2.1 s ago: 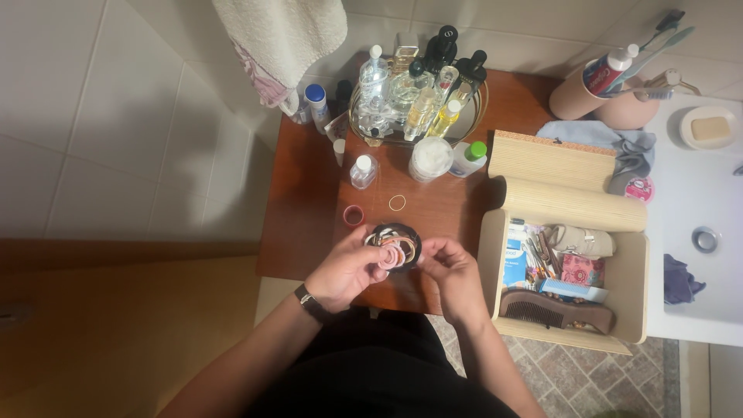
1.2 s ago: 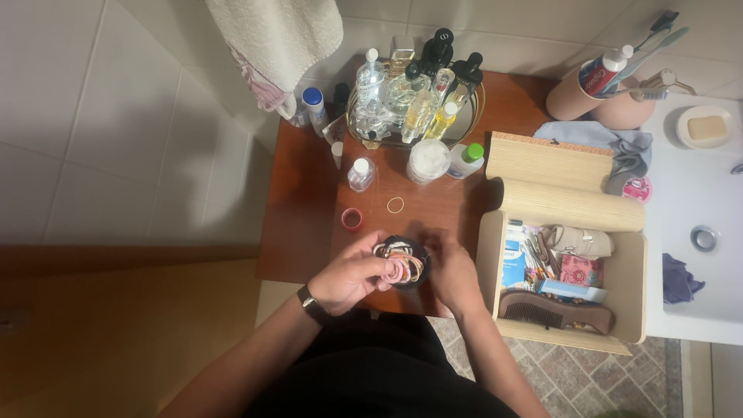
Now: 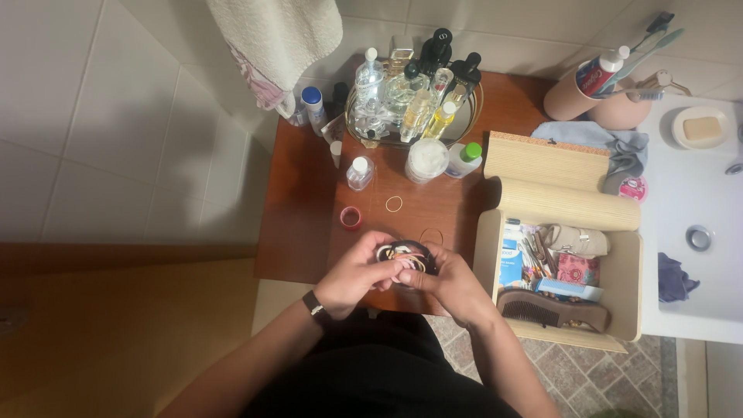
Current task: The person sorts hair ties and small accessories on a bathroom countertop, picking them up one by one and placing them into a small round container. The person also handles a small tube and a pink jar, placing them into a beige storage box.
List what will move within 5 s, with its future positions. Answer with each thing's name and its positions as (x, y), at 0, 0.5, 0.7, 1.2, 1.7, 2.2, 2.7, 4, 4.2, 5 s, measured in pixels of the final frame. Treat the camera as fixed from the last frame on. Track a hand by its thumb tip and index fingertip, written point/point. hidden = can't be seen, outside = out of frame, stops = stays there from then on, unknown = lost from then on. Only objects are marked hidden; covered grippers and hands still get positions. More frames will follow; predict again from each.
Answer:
bundle of black and pink hair ties: (405, 262) (409, 266) (410, 262) (398, 241) (399, 242) (394, 240) (391, 245) (415, 267) (414, 274) (396, 257)
left hand: (402, 266)/(399, 244) (404, 274)/(403, 241) (406, 270)/(406, 242) (401, 255)/(396, 220) (403, 257)/(400, 219) (398, 247)/(395, 215) (385, 244)/(395, 226) (404, 301)/(426, 222) (400, 285)/(422, 235) (412, 252)/(409, 258)
right hand: (395, 274)/(403, 260) (401, 271)/(406, 266) (407, 267)/(409, 262) (407, 259)/(416, 249) (412, 254)/(417, 251) (420, 251)/(426, 248) (430, 266)/(442, 269) (405, 258)/(400, 267) (396, 262)/(398, 262) (430, 263)/(433, 245)

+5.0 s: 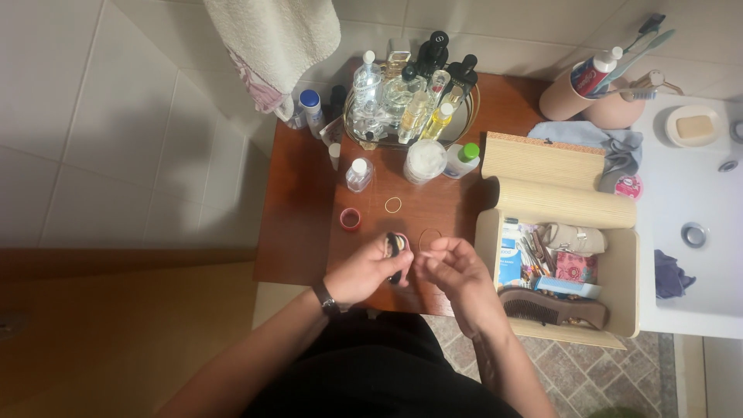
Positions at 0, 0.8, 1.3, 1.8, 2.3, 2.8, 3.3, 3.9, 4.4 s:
bundle of black and pink hair ties: (397, 257) (394, 248) (410, 259) (415, 274) (416, 264) (405, 242) (411, 239) (421, 260) (410, 253)
left hand: (412, 252)/(409, 258) (407, 256)/(405, 246) (410, 272)/(422, 240) (410, 292)/(408, 228) (410, 271)/(422, 259) (409, 239)/(413, 238) (410, 238)/(417, 230) (411, 266)/(419, 257) (411, 264)/(407, 246)
right hand: (430, 262)/(433, 244) (443, 253)/(439, 245) (409, 278)/(437, 262) (395, 289)/(401, 256) (407, 276)/(418, 246) (420, 268)/(428, 279) (453, 251)/(438, 231) (419, 260)/(423, 247) (436, 258)/(442, 243)

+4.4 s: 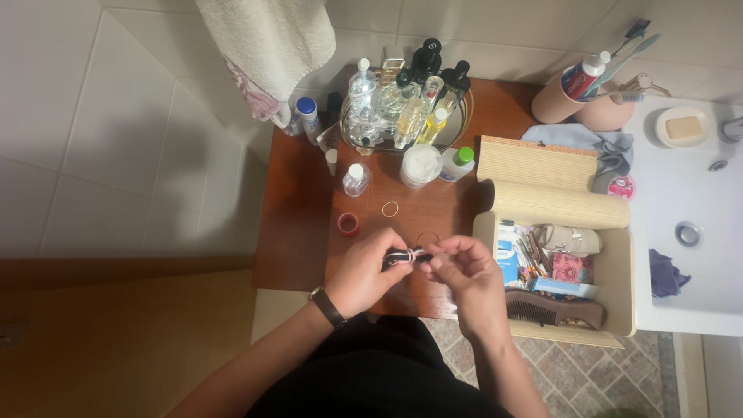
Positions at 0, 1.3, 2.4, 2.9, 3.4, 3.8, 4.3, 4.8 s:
bundle of black and pink hair ties: (407, 257) (440, 275) (497, 234) (510, 234) (512, 243) stops
round white floral tin: (362, 264) (362, 264) (362, 264) (377, 268) (423, 254) (484, 260) (544, 276) (602, 264)
left hand: (409, 267)/(404, 249) (444, 266)/(455, 258) (341, 281)/(338, 269) (390, 286)/(365, 255) (430, 254)/(422, 237) (477, 252)/(484, 246) (521, 267)/(519, 254) (580, 318)/(562, 287)
right hand: (434, 260)/(439, 245) (459, 284)/(469, 275) (517, 242)/(524, 233) (521, 238)/(522, 264) (434, 270)/(440, 231) (482, 249)/(492, 241) (552, 272)/(546, 256) (601, 253)/(595, 246)

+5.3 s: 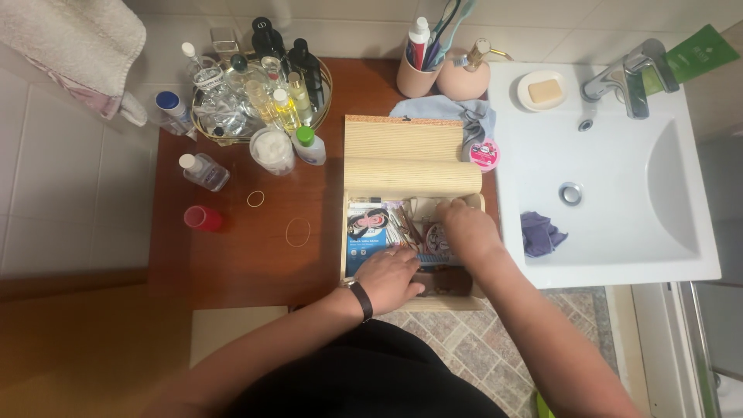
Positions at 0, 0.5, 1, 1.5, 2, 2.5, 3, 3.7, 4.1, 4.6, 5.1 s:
bundle of black and pink hair ties: (368, 223) (368, 223) (368, 223) (368, 223) (368, 223) (368, 223) (408, 193) (394, 227) stops
pink-lidded jar: (483, 154) (485, 153) (486, 152) (427, 232) (373, 247) (367, 244) stops
large thin tan rubber band: (297, 232) (297, 232) (297, 232) (297, 232) (297, 232) (297, 232) (297, 232) (297, 232) (290, 228) (279, 223) (265, 215)
left hand: (422, 287)/(416, 262) (415, 284)/(412, 259) (320, 196)/(326, 186) (365, 249)/(373, 239) (280, 239)/(287, 230) (268, 244)/(275, 235) (285, 243)/(292, 233) (266, 236)/(261, 226) (260, 200)/(255, 199) (261, 205)/(262, 206) (251, 213)/(257, 208)
right hand: (456, 221)/(451, 220) (501, 164)/(501, 150) (480, 163)/(496, 146) (423, 199)/(428, 206) (377, 232)/(385, 233) (387, 225)/(387, 213) (410, 206)/(417, 195) (395, 232)/(403, 227) (299, 225)/(300, 225) (290, 219)/(296, 220) (269, 215)/(275, 211)

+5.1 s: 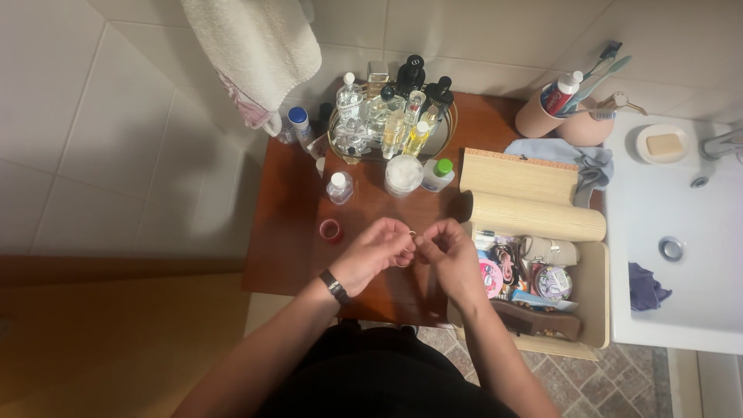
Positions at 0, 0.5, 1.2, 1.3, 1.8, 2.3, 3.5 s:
small yellow rubber band: (411, 235) (419, 249) (462, 271) (469, 274) (520, 275) hidden hidden
large thin tan rubber band: (419, 242) (422, 255) (465, 275) (470, 279) (524, 277) (563, 320) (657, 299)
left hand: (409, 238)/(407, 232) (411, 242)/(415, 235) (450, 271)/(455, 257) (457, 269)/(462, 259) (508, 271)/(511, 262) (517, 294)/(524, 282) (554, 272)/(577, 277)
right hand: (419, 241)/(424, 237) (425, 247)/(423, 249) (475, 272)/(473, 272) (481, 274)/(480, 275) (541, 278)/(532, 280) (569, 311)/(574, 306) (666, 300)/(668, 303)

